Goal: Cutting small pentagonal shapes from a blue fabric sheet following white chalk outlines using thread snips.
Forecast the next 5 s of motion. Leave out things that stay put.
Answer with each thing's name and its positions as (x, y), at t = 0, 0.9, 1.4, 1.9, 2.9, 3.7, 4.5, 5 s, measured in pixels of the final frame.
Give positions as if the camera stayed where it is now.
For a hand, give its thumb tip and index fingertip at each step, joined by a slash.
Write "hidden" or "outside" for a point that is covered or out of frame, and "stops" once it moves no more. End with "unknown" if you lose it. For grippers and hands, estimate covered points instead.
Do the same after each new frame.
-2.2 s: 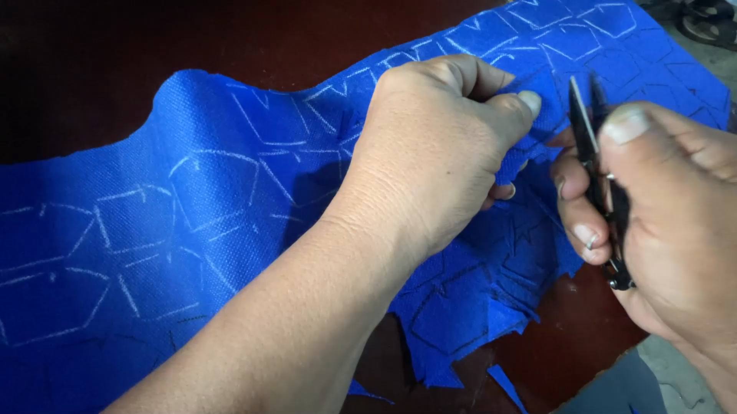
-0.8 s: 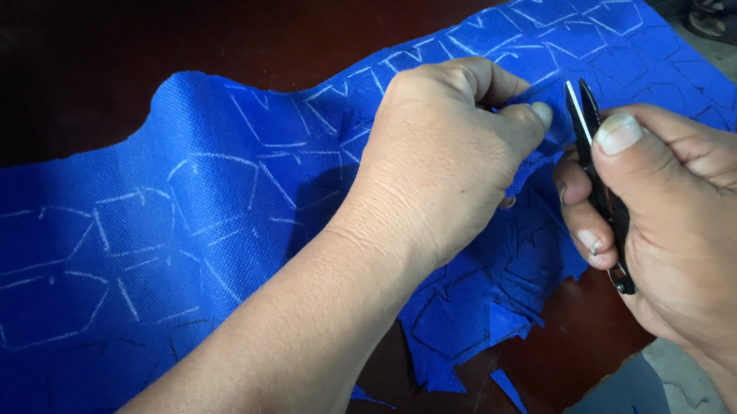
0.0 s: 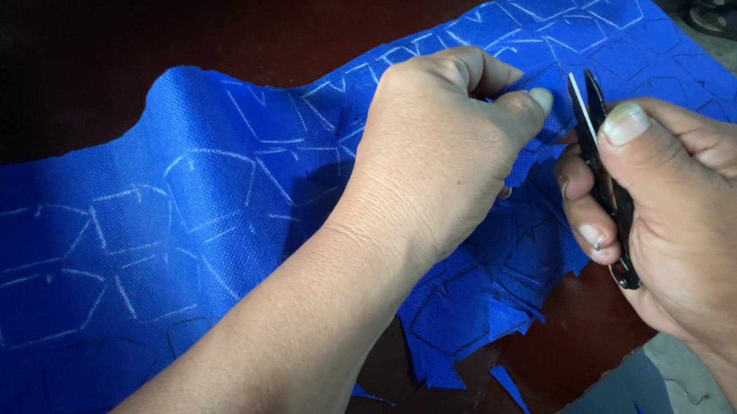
black thread snips: (606, 178) (652, 156) (653, 151) (631, 178) (613, 185) stops
small blue fabric piece: (546, 117) (554, 114) (552, 91) (535, 46) (533, 66) (538, 69) (541, 66) (553, 73)
left hand: (546, 94)/(526, 119) (556, 116)/(520, 141) (553, 112)/(566, 126) (531, 72)/(539, 80) (529, 82)/(507, 117) (536, 79)/(499, 125) (561, 74)/(506, 120) (575, 96)/(519, 126)
right hand: (606, 117)/(598, 177) (590, 141)/(616, 130) (595, 122)/(607, 115) (651, 94)/(628, 106) (613, 119)/(551, 140) (613, 119)/(554, 144) (608, 118)/(556, 146) (611, 115)/(577, 166)

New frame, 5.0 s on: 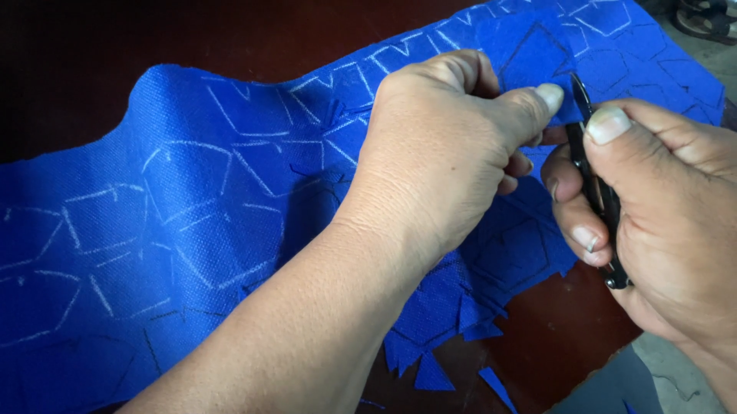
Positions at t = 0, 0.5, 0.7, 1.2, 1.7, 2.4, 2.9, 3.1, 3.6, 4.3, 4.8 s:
black thread snips: (598, 184) (597, 186) (601, 182) (587, 187) stops
small blue fabric piece: (532, 63) (532, 62) (505, 57) (516, 51) (545, 57) (528, 54) (532, 58) (535, 56) (539, 51) (542, 54) (544, 61)
left hand: (556, 87)/(500, 117) (552, 82)/(504, 117) (520, 84)/(502, 109) (516, 73)/(481, 120) (535, 80)/(518, 98) (520, 80)/(501, 97) (516, 82)/(501, 106) (521, 73)/(498, 97) (528, 66)/(505, 100) (532, 69)/(507, 108) (536, 74)/(504, 109)
right hand: (594, 107)/(562, 161) (595, 109)/(553, 148) (615, 110)/(546, 137) (590, 119)/(534, 153) (586, 116)/(549, 168) (581, 114)/(555, 180) (593, 112)/(531, 145) (594, 115)/(531, 145) (584, 117)/(528, 154) (591, 109)/(536, 148) (580, 117)/(562, 185)

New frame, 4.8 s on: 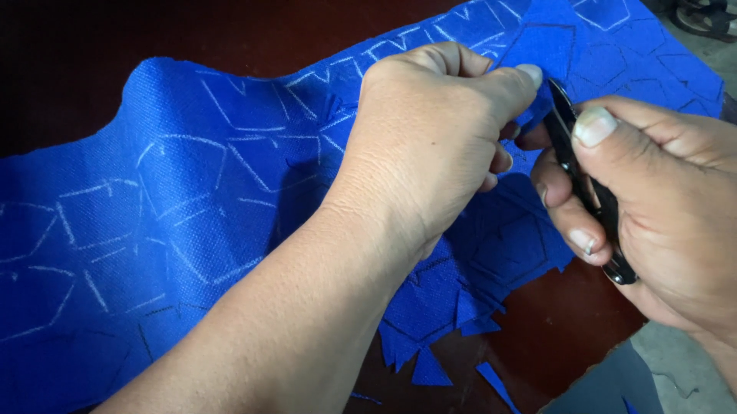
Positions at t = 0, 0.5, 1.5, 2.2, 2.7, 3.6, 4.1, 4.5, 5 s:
black thread snips: (584, 182) (584, 183) (612, 153) (615, 150) (626, 162) (590, 179) stops
small blue fabric piece: (545, 53) (547, 53) (579, 84) (545, 95) (530, 80) (531, 77) (536, 86) (545, 89) (548, 94)
left hand: (537, 66)/(504, 102) (536, 69)/(499, 106) (565, 92)/(552, 90) (545, 113)/(551, 71) (511, 83)/(488, 67) (531, 70)/(524, 89) (543, 77)/(518, 94) (551, 85)/(524, 102) (557, 93)/(533, 109)
right hand: (581, 111)/(562, 180) (580, 112)/(548, 166) (545, 160)/(572, 153) (546, 155)/(579, 130) (649, 111)/(578, 99) (590, 119)/(555, 167) (582, 118)/(557, 161) (577, 115)/(555, 160) (585, 114)/(564, 158)

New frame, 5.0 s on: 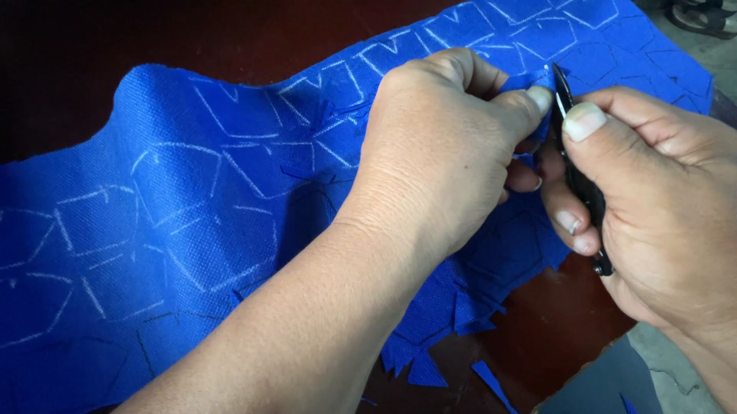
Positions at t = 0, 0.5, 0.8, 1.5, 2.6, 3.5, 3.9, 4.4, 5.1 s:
black thread snips: (580, 179) (597, 165) (622, 169) (623, 153) (583, 173) stops
small blue fabric piece: (533, 94) (532, 86) (539, 108) (546, 105) (536, 71) (537, 77) (543, 78) stops
left hand: (542, 93)/(518, 109) (538, 78)/(509, 101) (513, 106)/(524, 113) (540, 103)/(517, 119) (519, 68)/(511, 82) (527, 64)/(506, 94) (533, 67)/(513, 96) (534, 67)/(514, 101) (537, 66)/(513, 112)
right hand: (572, 113)/(553, 156) (598, 100)/(560, 129) (596, 112)/(580, 84) (570, 124)/(591, 126) (588, 117)/(544, 139) (578, 109)/(558, 155) (579, 112)/(559, 160) (579, 108)/(564, 153) (579, 113)/(563, 139)

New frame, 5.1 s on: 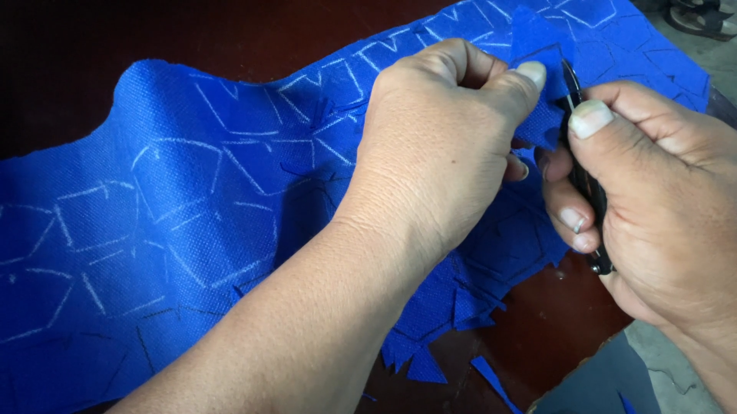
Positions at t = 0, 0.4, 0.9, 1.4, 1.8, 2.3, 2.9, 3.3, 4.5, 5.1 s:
black thread snips: (584, 173) (586, 171) (589, 170) (592, 170) (610, 154) (621, 154) (581, 171) stops
small blue fabric piece: (546, 76) (552, 83) (556, 85) (559, 91) (546, 90) (536, 75) (526, 66) (538, 73) (538, 76) (546, 78)
left hand: (535, 62)/(512, 108) (550, 76)/(521, 115) (561, 78)/(533, 118) (564, 86)/(536, 123) (526, 95)/(524, 106) (522, 75)/(509, 100) (505, 56)/(501, 81) (518, 72)/(505, 95) (522, 73)/(504, 94) (536, 71)/(505, 110)
right hand: (577, 109)/(561, 136) (583, 107)/(562, 133) (585, 105)/(570, 139) (589, 108)/(572, 136) (635, 81)/(569, 103) (653, 77)/(588, 95) (594, 95)/(520, 120) (590, 96)/(531, 133) (584, 93)/(540, 140) (585, 97)/(559, 162)

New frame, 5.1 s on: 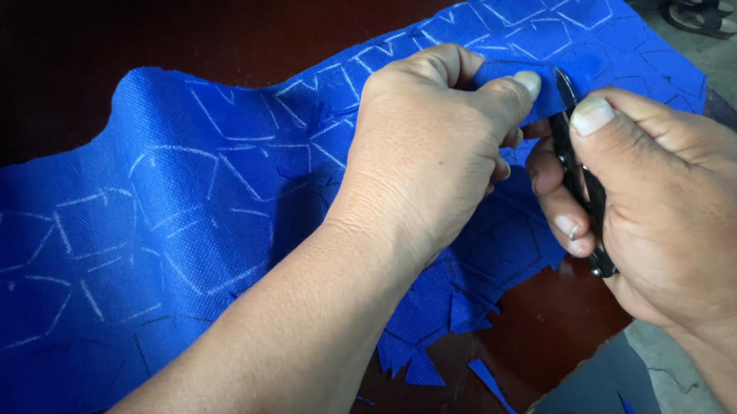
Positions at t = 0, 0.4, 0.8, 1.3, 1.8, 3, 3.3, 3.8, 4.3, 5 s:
black thread snips: (579, 175) (580, 175) (583, 174) (607, 157) (620, 159) (577, 170) (572, 176) stops
small blue fabric piece: (539, 83) (544, 91) (541, 94) (530, 98) (544, 91) (490, 68) (490, 68) (502, 76) (507, 80) (510, 83)
left hand: (529, 75)/(498, 115) (540, 83)/(506, 114) (539, 88)/(508, 126) (522, 112)/(523, 121) (551, 111)/(538, 132) (508, 75)/(463, 107) (507, 72)/(461, 111) (519, 84)/(478, 113) (522, 96)/(489, 118) (528, 95)/(492, 120)
right hand: (579, 100)/(554, 165) (581, 102)/(559, 163) (582, 99)/(568, 162) (666, 72)/(552, 94) (580, 104)/(567, 124) (569, 115)/(530, 134) (572, 112)/(533, 151) (562, 108)/(554, 169) (563, 111)/(568, 180) (565, 111)/(566, 173)

